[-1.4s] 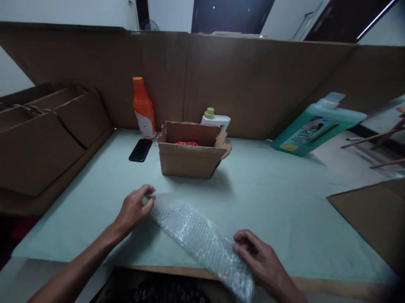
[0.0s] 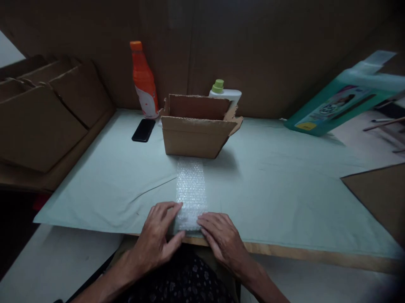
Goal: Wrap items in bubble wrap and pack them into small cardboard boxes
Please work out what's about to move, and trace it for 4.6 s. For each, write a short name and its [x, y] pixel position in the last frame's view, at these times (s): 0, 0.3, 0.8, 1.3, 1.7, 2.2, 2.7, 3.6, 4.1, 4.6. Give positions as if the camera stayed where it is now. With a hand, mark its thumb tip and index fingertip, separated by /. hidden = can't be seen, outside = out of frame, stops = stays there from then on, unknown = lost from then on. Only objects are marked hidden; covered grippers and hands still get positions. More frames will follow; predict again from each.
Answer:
small cardboard box with red snack bags: [197, 129] [197, 129] [197, 129] [197, 129] [197, 129] [197, 129] [199, 129] [195, 154] [196, 155] [244, 163]
bubble wrap sheet: [191, 194] [188, 194] [189, 201] [188, 200] [191, 199] [198, 214] [258, 146] [228, 148] [216, 148] [258, 159]
left hand: [181, 228]/[186, 204] [178, 217]/[183, 199] [173, 223]/[183, 208] [176, 218]/[185, 200] [181, 198]/[180, 183] [187, 216]/[186, 186] [174, 125]/[184, 122] [165, 162]/[176, 162] [153, 174]/[141, 153] [199, 182]/[190, 153]
right hand: [204, 227]/[193, 223] [206, 219]/[201, 212] [197, 220]/[192, 212] [199, 215]/[194, 208] [199, 213]/[194, 202] [205, 221]/[199, 207] [267, 146]/[264, 143] [212, 150]/[209, 154] [243, 174]/[241, 161] [250, 183]/[251, 182]

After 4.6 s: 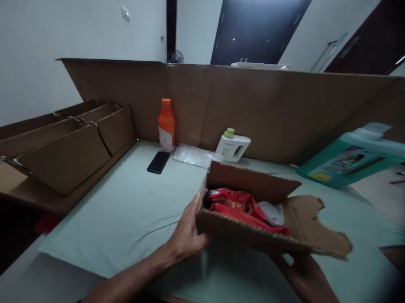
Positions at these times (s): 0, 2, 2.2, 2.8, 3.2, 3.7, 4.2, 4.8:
small cardboard box with red snack bags: [256, 215] [193, 222] [167, 196] [106, 174] [115, 159] [112, 176] [123, 151] [128, 139]
bubble wrap sheet: [271, 213] [186, 240] [166, 213] [111, 190] [121, 167] [122, 194] [127, 164] hidden
left hand: [209, 230]/[201, 194] [163, 252]/[171, 229] [145, 233]/[149, 219] [95, 208]/[90, 204] [108, 182]/[104, 177] [106, 210]/[105, 216] [114, 175]/[113, 171] [127, 162]/[121, 155]

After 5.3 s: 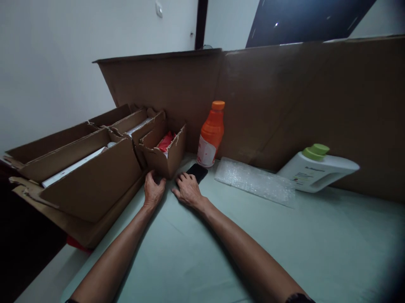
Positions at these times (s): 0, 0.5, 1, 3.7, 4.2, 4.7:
right hand: [173, 189]/[175, 184] [182, 192]/[180, 185] [179, 189]/[180, 183] outside unknown

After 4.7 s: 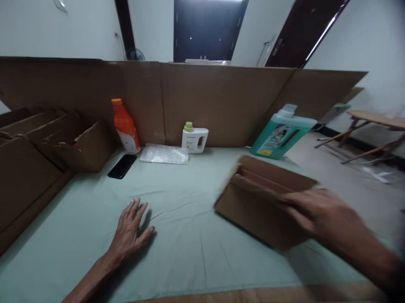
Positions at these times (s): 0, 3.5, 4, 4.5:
small cardboard box with red and pink packets: [265, 202] [191, 177] [184, 164] [178, 152]
bubble wrap sheet: [164, 154] [110, 218] [114, 211] [114, 211]
left hand: [151, 224]/[148, 204] [107, 204]/[107, 192] unknown
right hand: [269, 202]/[263, 204] [213, 184]/[210, 183] unknown

